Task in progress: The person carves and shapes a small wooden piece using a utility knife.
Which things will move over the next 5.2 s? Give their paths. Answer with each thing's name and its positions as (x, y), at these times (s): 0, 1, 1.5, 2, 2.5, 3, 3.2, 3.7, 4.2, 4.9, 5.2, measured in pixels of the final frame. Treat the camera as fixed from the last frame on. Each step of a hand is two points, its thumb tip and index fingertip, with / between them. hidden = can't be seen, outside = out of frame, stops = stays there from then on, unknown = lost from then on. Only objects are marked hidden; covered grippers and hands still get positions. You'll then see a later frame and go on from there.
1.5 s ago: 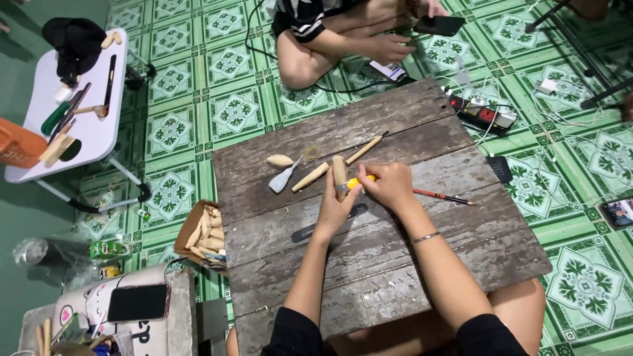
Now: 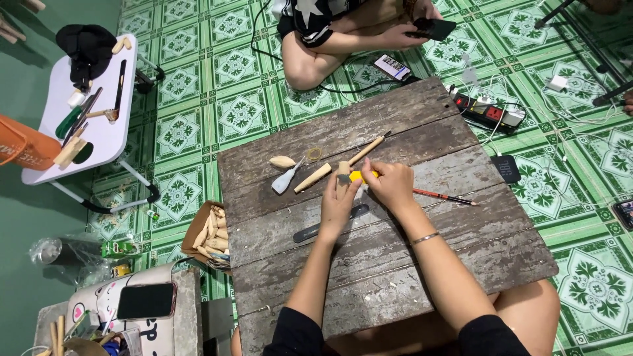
left hand: (359, 181)/(347, 166) (366, 187)/(337, 162) (363, 181)/(337, 163) (364, 177)/(346, 168) (352, 179)/(335, 163) (362, 185)/(335, 166) (359, 185)/(334, 165) (361, 185)/(334, 165) (361, 182)/(341, 167) (362, 182)/(346, 167) (362, 182)/(346, 170)
right hand: (364, 162)/(374, 179) (363, 169)/(377, 184) (365, 165)/(374, 180) (363, 163)/(366, 174) (366, 162)/(364, 159) (358, 167)/(369, 179) (359, 168)/(369, 183) stops

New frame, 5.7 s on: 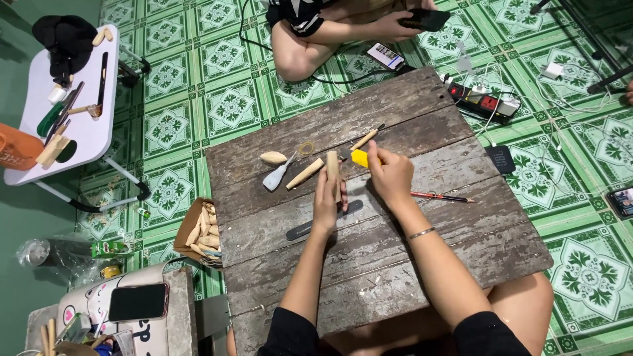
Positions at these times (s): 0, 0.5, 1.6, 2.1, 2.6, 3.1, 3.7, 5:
yellow utility knife: (364, 159) (352, 179) (352, 178) (351, 172) (352, 175) stops
left hand: (333, 176)/(337, 163) (353, 181)/(342, 163) (358, 180)/(336, 161) (352, 176)/(334, 166) (355, 179)/(340, 162) stops
right hand: (370, 145)/(372, 168) (355, 165)/(365, 178) (357, 162)/(366, 177) (358, 158)/(366, 177) (357, 161)/(366, 177) (355, 166)/(368, 178) (353, 171)/(367, 178) (356, 165)/(368, 177)

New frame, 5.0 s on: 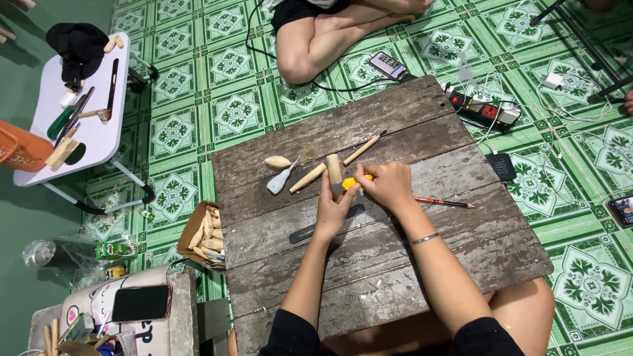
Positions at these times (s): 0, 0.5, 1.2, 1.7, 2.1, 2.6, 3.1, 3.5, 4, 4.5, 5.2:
yellow utility knife: (354, 182) (355, 182) (360, 164) (355, 179) (354, 177) (353, 175) (354, 178) (354, 182) stops
right hand: (358, 169)/(370, 180) (360, 166)/(370, 183) (363, 155)/(369, 171) (356, 170)/(370, 181) (358, 165)/(369, 181) (360, 163)/(369, 180) (357, 165)/(369, 181) stops

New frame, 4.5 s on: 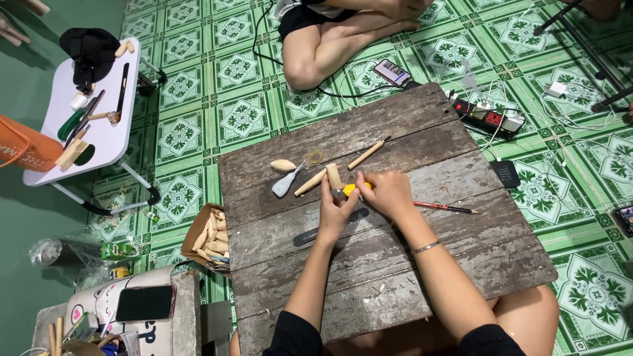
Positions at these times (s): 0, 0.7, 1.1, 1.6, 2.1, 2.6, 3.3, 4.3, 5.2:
left hand: (361, 192)/(338, 170) (365, 195)/(339, 170) (368, 188)/(338, 168) (369, 191)/(347, 173) (370, 188)/(356, 184) (361, 181)/(353, 190) (364, 188)/(349, 175) (368, 188)/(343, 170) (362, 182)/(347, 177)
right hand: (360, 177)/(369, 190) (362, 175)/(370, 190) (368, 166)/(380, 190) (369, 169)/(378, 190) (372, 167)/(378, 189) (374, 165)/(379, 188) (365, 170)/(375, 190) (363, 171)/(375, 189) (364, 166)/(372, 186)

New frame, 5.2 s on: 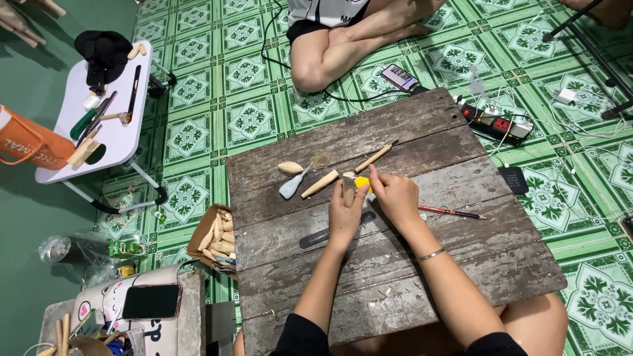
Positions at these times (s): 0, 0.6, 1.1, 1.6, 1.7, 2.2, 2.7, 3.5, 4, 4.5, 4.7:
yellow utility knife: (366, 183) (382, 173) (378, 175) (371, 178) (367, 187) stops
thick tapered wooden peg: (348, 188) (336, 190) (334, 190) (342, 188) (345, 189) stops
left hand: (367, 187)/(352, 181) (351, 186)/(341, 175) (350, 185)/(341, 177) (357, 190)/(350, 183) (359, 195)/(353, 186) (365, 191)/(358, 194) (364, 186)/(356, 197) (367, 192)/(353, 185) (366, 189)/(357, 197) (369, 194)/(355, 191) (366, 189)/(356, 195)
right hand: (370, 170)/(377, 191) (386, 158)/(388, 188) (381, 160)/(384, 190) (371, 167)/(377, 187) (366, 175)/(378, 194) stops

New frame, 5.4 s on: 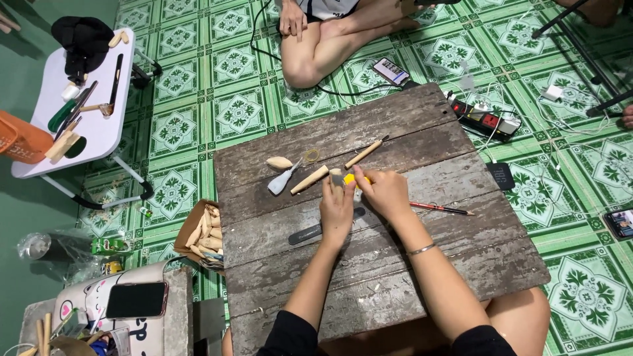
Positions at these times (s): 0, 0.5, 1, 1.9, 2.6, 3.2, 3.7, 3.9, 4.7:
yellow utility knife: (354, 178) (353, 177) (356, 178) (359, 181) (386, 162) (362, 183) (360, 184) (360, 181) (359, 178)
left hand: (352, 183)/(335, 176) (356, 181)/(336, 172) (355, 182)/(342, 170) (361, 187)/(346, 171) (360, 192)/(342, 172) (365, 192)/(345, 170) (362, 189)/(341, 168) (363, 187)/(344, 170) (359, 182)/(340, 171)
right hand: (355, 170)/(365, 185) (351, 170)/(362, 184) (358, 168)/(368, 184) (361, 170)/(370, 186) (386, 150)/(387, 169) (364, 172)/(372, 188) stops

